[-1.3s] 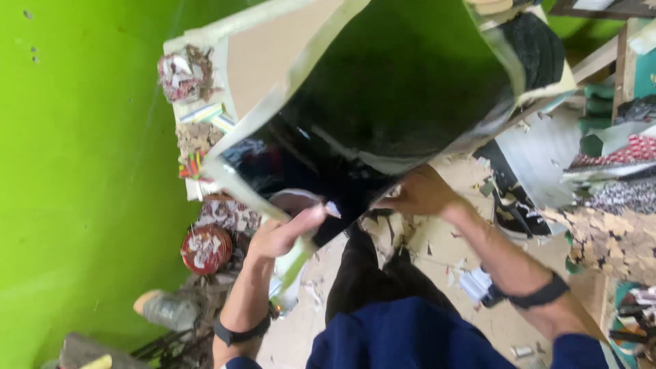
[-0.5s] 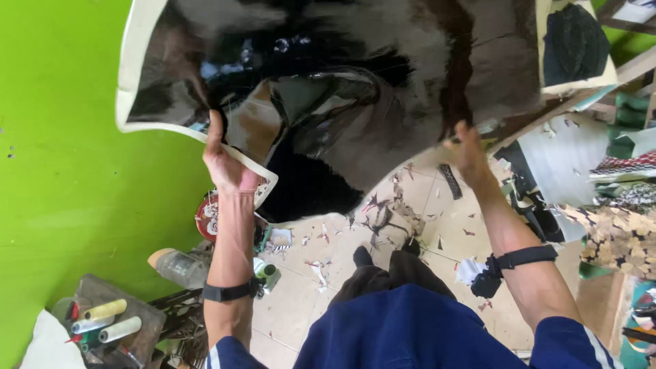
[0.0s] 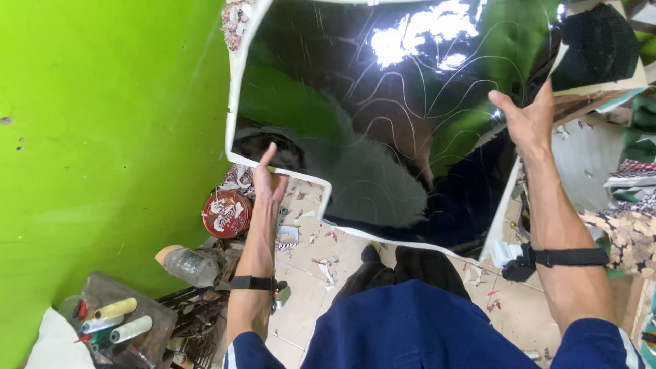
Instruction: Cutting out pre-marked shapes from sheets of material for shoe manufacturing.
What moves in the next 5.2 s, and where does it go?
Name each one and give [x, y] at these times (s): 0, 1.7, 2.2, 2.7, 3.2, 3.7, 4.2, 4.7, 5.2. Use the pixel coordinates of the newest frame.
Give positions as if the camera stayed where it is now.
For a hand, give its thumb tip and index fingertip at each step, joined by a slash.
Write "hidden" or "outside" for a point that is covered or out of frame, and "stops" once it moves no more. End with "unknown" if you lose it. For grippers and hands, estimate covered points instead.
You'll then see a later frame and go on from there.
large glossy black sheet with traced outlines: [395, 118] [408, 25] [415, 32] [419, 35] [411, 37] [413, 35] [414, 36] [418, 35] [419, 35]
scissors with red and yellow handles: hidden [502, 79] [527, 59] [536, 79] [500, 90] [390, 97] [393, 86] [395, 81] [396, 82]
left hand: [276, 150]/[280, 150] [326, 75]/[328, 78] [350, 75]/[354, 83] [374, 74]/[375, 84] [378, 73]/[382, 85] [383, 68]/[381, 79] [382, 69]/[379, 79] [383, 69]/[381, 76] [382, 67]/[379, 83]

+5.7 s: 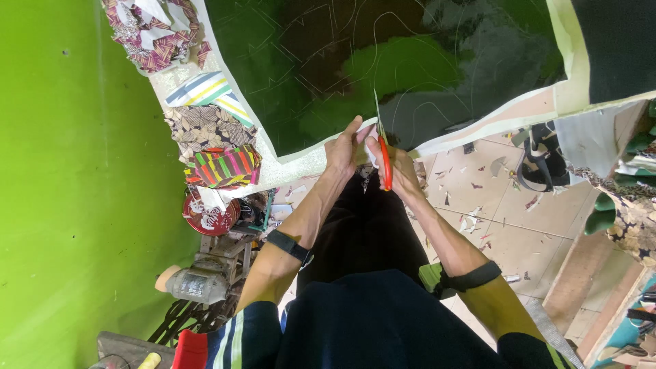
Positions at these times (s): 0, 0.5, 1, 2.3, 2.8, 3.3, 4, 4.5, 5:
large glossy black sheet with traced outlines: [395, 53] [394, 52] [396, 48] outside outside outside [372, 5] [369, 18] [367, 20]
scissors with red and yellow handles: [382, 141] [382, 130] [382, 127] [397, 49] [393, 51] [389, 45] [369, 95] [365, 102] [361, 102]
left hand: [358, 119]/[357, 125] [359, 119]/[360, 128] [359, 118]/[361, 127] [350, 100]/[349, 98] [350, 104]/[357, 104] [347, 105]/[350, 106] [333, 105]/[338, 107] [334, 110]/[342, 112] [333, 113]/[341, 115]
right hand: [373, 139]/[379, 167] [372, 127]/[373, 154] [372, 123]/[377, 153] [391, 52]/[412, 69] [389, 55]/[414, 64] [393, 55]/[414, 54] [368, 81]/[370, 117] [366, 88]/[358, 124] [354, 94]/[359, 126]

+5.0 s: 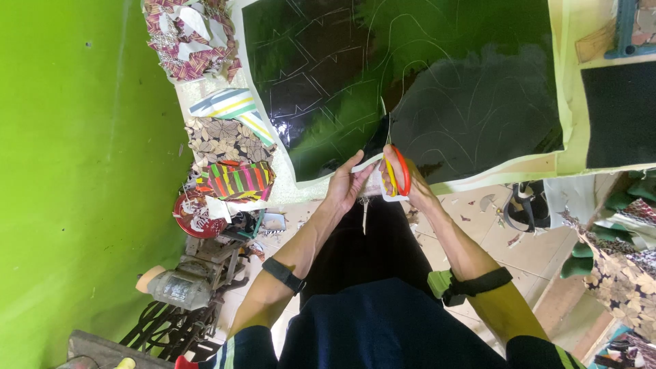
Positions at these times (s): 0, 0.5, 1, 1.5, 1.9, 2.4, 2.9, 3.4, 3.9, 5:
large glossy black sheet with traced outlines: [408, 74] [409, 74] [402, 73] [396, 72] [392, 69] [391, 68] [387, 67] [398, 58] [405, 47] [391, 52]
scissors with red and yellow handles: [393, 152] [389, 152] [382, 134] [375, 130] [374, 121] [376, 120] [374, 117] [406, 91] [411, 55] [367, 93]
left hand: [360, 153]/[367, 155] [358, 154]/[364, 154] [354, 153]/[361, 152] [350, 151]/[359, 152] [347, 150]/[354, 151] [348, 153]/[357, 153] [347, 151]/[358, 150] [355, 152]/[361, 152] [359, 150]/[359, 151] [336, 147]/[339, 147]
right hand: [389, 145]/[384, 171] [383, 147]/[382, 174] [376, 126]/[372, 157] [369, 126]/[367, 154] [368, 113]/[368, 144] [370, 111]/[368, 139] [369, 110]/[372, 142] [407, 78]/[405, 115] [411, 58]/[432, 71] [361, 85]/[365, 118]

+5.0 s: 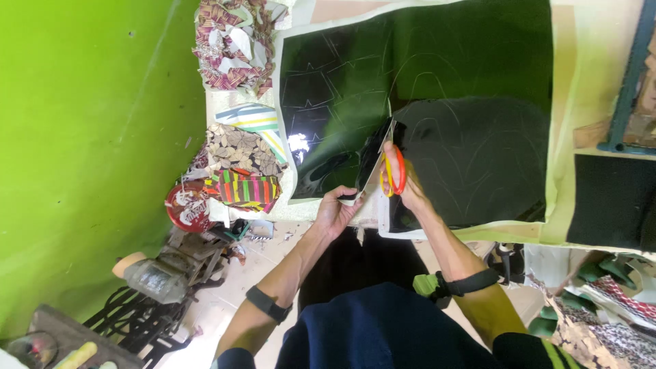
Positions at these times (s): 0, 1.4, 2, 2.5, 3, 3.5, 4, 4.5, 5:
large glossy black sheet with traced outlines: [422, 118] [418, 115] [420, 111] [422, 109] [414, 111] [410, 113] [411, 113] [414, 112] [418, 116]
scissors with red and yellow handles: [393, 150] [397, 129] [404, 103] [392, 102] [383, 97] [377, 97] [374, 93] [376, 77] [374, 77]
left hand: [351, 189]/[354, 189] [340, 188]/[345, 188] [350, 195]/[355, 194] [345, 196]/[348, 196] [346, 195]/[350, 195] [344, 196]/[349, 195] [345, 195]/[351, 193] [343, 200]/[353, 192] [345, 206]/[357, 192]
right hand: [390, 143]/[385, 170] [405, 119]/[387, 150] [410, 90]/[404, 128] [390, 95]/[389, 125] [380, 90]/[377, 121] [376, 87]/[368, 112] [369, 84]/[364, 115] [373, 67]/[375, 75] [370, 71]/[371, 96]

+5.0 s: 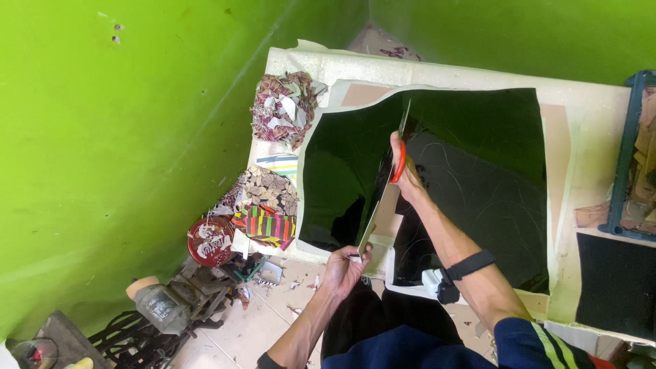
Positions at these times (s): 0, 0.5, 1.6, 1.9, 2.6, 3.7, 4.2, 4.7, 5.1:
large glossy black sheet with traced outlines: [435, 179] [440, 171] [446, 175] [474, 203] stops
smaller glossy black piece with angular outlines: hidden hidden hidden [364, 175] [583, 215] outside outside [637, 253] [423, 161]
scissors with red and yellow handles: [401, 142] [410, 124] [421, 123] [429, 119] [645, 211] outside outside outside [542, 215]
left hand: [359, 247]/[371, 237] [358, 249]/[370, 241] [353, 253]/[357, 254] [343, 252]/[346, 253] [399, 223]/[397, 221] [530, 298]/[536, 290] [556, 313]/[546, 299] [454, 265]/[457, 251] [355, 206]/[359, 200]
right hand: [399, 137]/[397, 157] [409, 118]/[403, 126] [422, 111]/[411, 142] [427, 110]/[414, 135] [588, 201]/[609, 214] outside outside outside [533, 227]/[549, 221]

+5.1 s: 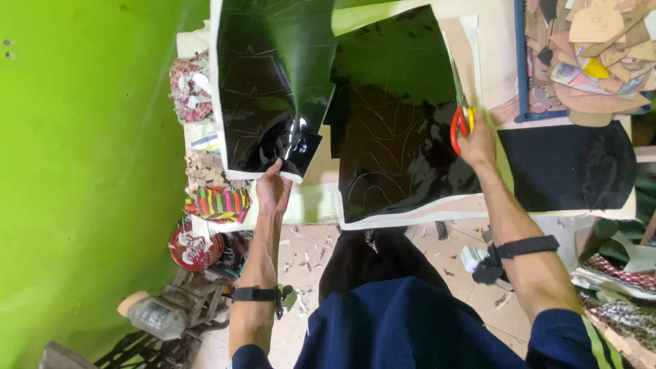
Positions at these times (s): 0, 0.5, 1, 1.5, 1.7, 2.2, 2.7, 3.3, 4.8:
large glossy black sheet with traced outlines: [400, 123] [400, 123] [400, 123] [405, 143] [410, 150] [420, 154] [418, 155] [407, 152] [406, 131]
smaller glossy black piece with angular outlines: [275, 77] [274, 68] [291, 81] [308, 143] stops
scissors with red and yellow handles: [461, 113] [474, 137] [462, 173] [448, 247] [448, 253] [450, 266] [433, 249] [428, 248] [420, 209]
left hand: [278, 162]/[281, 156] [274, 148]/[279, 142] [290, 170]/[274, 170] [380, 220]/[380, 214] [396, 226]/[394, 218] [418, 222]/[408, 206] [416, 224]/[406, 207] [406, 222]/[397, 207] [399, 221]/[388, 204]
right hand: [458, 127]/[470, 116] [466, 153]/[483, 141] [450, 186]/[467, 183] [442, 260]/[451, 256] [441, 263]/[449, 261] [450, 263]/[443, 282] [428, 252]/[429, 269] [421, 246]/[422, 265] [415, 205]/[415, 231]

